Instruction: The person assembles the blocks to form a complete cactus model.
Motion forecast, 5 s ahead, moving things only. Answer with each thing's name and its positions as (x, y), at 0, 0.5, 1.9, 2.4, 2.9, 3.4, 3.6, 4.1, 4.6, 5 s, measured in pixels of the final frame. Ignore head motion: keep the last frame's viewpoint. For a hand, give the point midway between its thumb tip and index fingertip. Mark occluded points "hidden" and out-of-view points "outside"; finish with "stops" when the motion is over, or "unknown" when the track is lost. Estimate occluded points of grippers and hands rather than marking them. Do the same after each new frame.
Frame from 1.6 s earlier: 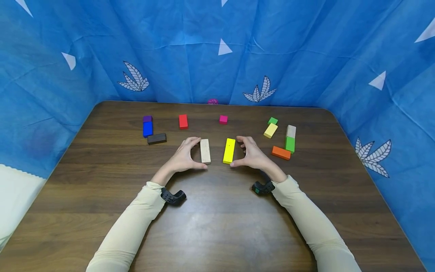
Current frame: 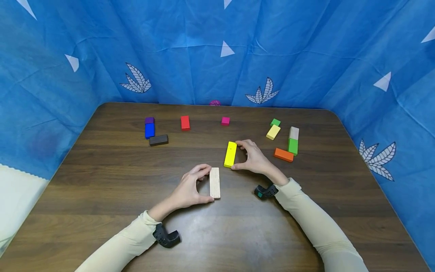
long natural wood block: (215, 183) (220, 193) stops
long bright yellow block: (230, 154) (224, 161) (221, 163) stops
left hand: (212, 184) (218, 194) (218, 195) (218, 195) (218, 194) (221, 180) (221, 182) unknown
right hand: (233, 155) (226, 162) (223, 163) (224, 163) (225, 162) (232, 133) (232, 121) (228, 118) (228, 121) (227, 128)

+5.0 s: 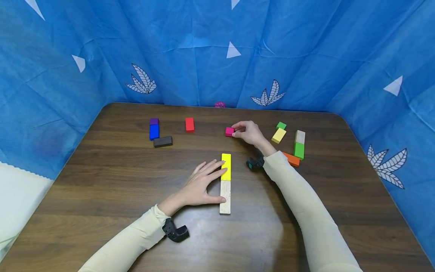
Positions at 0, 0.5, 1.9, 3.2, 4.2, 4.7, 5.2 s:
small magenta cube: (230, 131) (227, 147) stops
right hand: (232, 131) (230, 146) (229, 149) (228, 149) (274, 153) (298, 157) (299, 160)

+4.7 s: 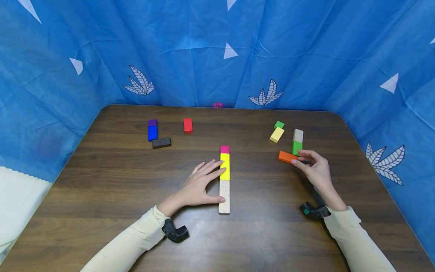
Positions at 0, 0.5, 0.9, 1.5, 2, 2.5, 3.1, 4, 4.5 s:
orange block: (287, 157) (289, 158) (288, 158) (288, 158) (277, 158) (249, 159) (240, 161) stops
right hand: (297, 156) (298, 158) (298, 159) (298, 160) (285, 161) (257, 160) (247, 162) stops

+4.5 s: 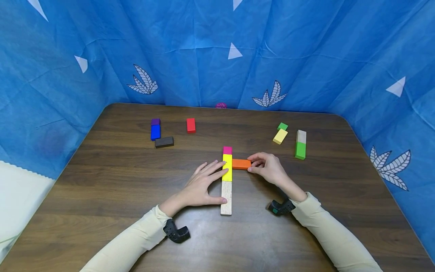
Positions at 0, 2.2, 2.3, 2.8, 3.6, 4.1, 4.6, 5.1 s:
green rectangular block: (300, 150) (299, 150) (299, 150) (297, 150) (297, 150) (297, 150) (287, 147) (267, 145)
right hand: (248, 166) (304, 149) (304, 149) (302, 151) (303, 151) (303, 149) (293, 147) (272, 146)

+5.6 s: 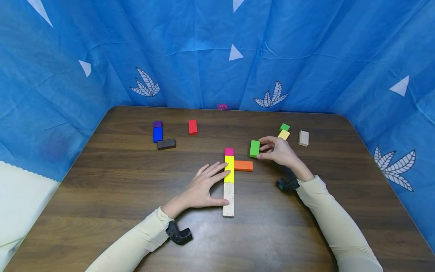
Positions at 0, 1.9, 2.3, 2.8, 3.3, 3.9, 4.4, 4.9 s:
right hand: (259, 149) (254, 154) (253, 154) (254, 153) (293, 125) (309, 134) stops

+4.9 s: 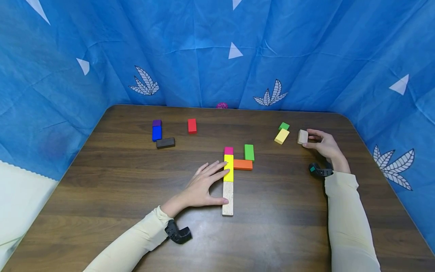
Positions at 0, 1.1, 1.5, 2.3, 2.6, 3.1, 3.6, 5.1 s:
short natural wood block: (302, 137) (277, 125) (257, 134) (254, 138) (253, 138) (251, 138) stops
right hand: (307, 136) (282, 125) (262, 133) (257, 139) stops

